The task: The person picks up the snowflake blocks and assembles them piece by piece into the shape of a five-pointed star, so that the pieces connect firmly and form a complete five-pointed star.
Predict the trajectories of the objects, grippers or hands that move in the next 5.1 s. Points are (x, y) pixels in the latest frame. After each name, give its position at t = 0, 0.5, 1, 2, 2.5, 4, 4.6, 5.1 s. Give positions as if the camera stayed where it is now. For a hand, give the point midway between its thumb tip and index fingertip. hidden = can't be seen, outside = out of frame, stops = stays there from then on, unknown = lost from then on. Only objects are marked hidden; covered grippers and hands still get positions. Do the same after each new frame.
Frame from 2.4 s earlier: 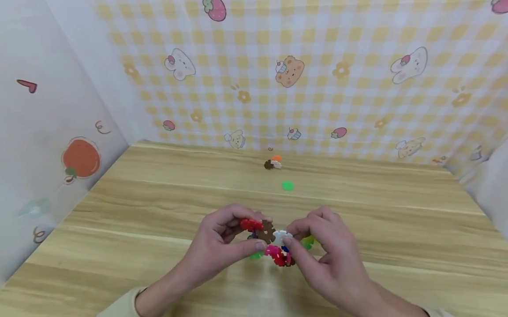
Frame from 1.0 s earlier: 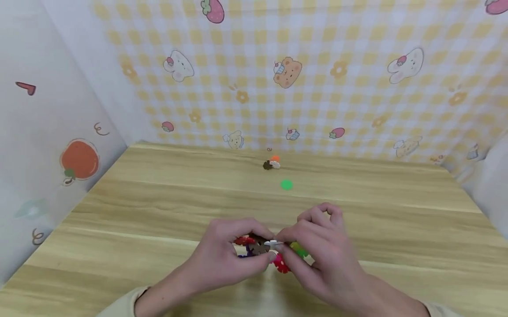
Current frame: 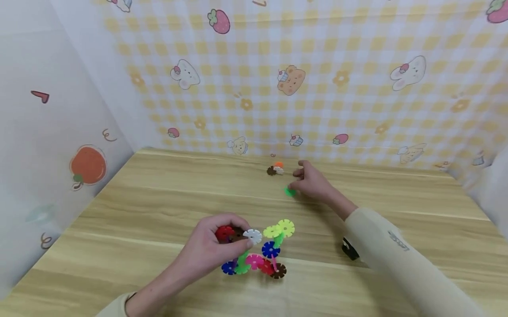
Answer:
multicolored snowflake block assembly: (256, 255) (257, 259) (257, 256) (262, 254) (262, 253) (263, 257) stops
white snowflake block: (252, 236) (255, 241) (254, 239) (262, 236) (261, 234) (264, 238) (265, 240) (262, 237)
brown, orange and white block cluster: (275, 168) (277, 168) (291, 182) (279, 201) (278, 209) (273, 218) (273, 224) (257, 219)
left hand: (250, 241) (252, 246) (253, 244) (258, 238) (258, 239) (259, 245) stops
right hand: (291, 173) (281, 160) (292, 182) (310, 206) (305, 209) (287, 233) (281, 241) (275, 234)

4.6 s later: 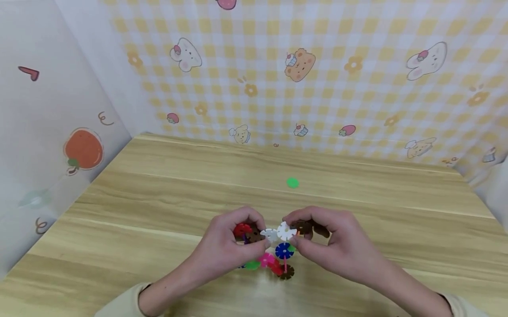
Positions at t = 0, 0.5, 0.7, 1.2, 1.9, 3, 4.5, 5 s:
multicolored snowflake block assembly: (268, 255) (269, 254) (270, 254) (270, 255) (278, 260) (273, 259) (277, 264) (282, 258)
white snowflake block: (269, 235) (266, 232) (265, 232) (265, 226) (269, 234) (250, 239) hidden (258, 241)
brown, orange and white block cluster: (294, 230) (289, 225) (289, 223) (284, 220) (287, 226) (263, 229) (267, 229) (268, 227)
green snowflake block: (292, 182) (292, 182) (292, 182) (292, 182) (292, 182) (292, 182) (282, 241) (312, 243)
left hand: (265, 241) (264, 241) (264, 240) (264, 233) (272, 239) (269, 238) (277, 240) (274, 231)
right hand: (286, 237) (280, 230) (282, 227) (281, 218) (287, 237) (307, 197) (280, 239) (307, 240)

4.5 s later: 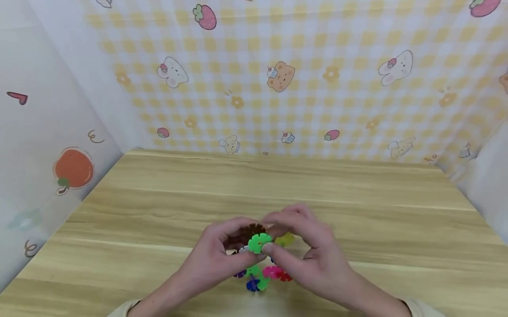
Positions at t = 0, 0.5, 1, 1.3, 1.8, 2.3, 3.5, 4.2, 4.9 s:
multicolored snowflake block assembly: (264, 267) (268, 261) (271, 260) (272, 260) (273, 263) (280, 270) (282, 283) (279, 301) (279, 276)
white snowflake block: hidden (244, 246) (246, 246) hidden hidden hidden (260, 263) (252, 283) hidden
brown, orange and white block cluster: (253, 233) (254, 232) (256, 233) (255, 232) (255, 233) (259, 236) (273, 258) (266, 273) (267, 235)
green snowflake block: (260, 243) (288, 243) (280, 242) (281, 240) (280, 243) (284, 245) (292, 266) (292, 284) (286, 244)
left hand: (263, 244) (259, 235) (259, 238) (258, 236) (259, 238) (263, 241) (278, 264) (272, 282) (275, 245)
right hand: (263, 242) (289, 242) (285, 254) (283, 254) (282, 257) (286, 261) (290, 289) (288, 300) (281, 261)

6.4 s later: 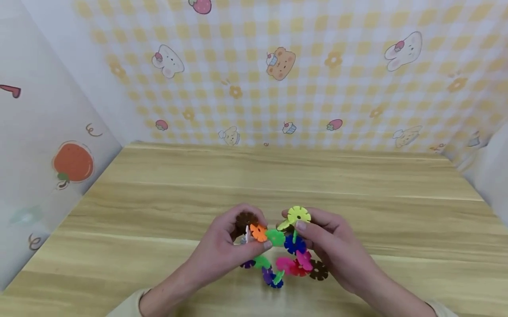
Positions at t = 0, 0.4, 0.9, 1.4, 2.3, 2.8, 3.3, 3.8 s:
white snowflake block: hidden (241, 239) (242, 243) (243, 245) (245, 245) (241, 241) (252, 237) (262, 232)
brown, orange and white block cluster: (252, 229) (250, 227) (253, 233) (254, 236) (254, 232) (249, 231) (252, 226) (266, 210)
green snowflake block: (275, 238) (273, 236) (276, 239) (276, 241) (277, 236) (273, 236) (274, 231) (285, 223)
right hand: (287, 222) (293, 226) (297, 230) (299, 235) (296, 230) (292, 234) (290, 228) (301, 220)

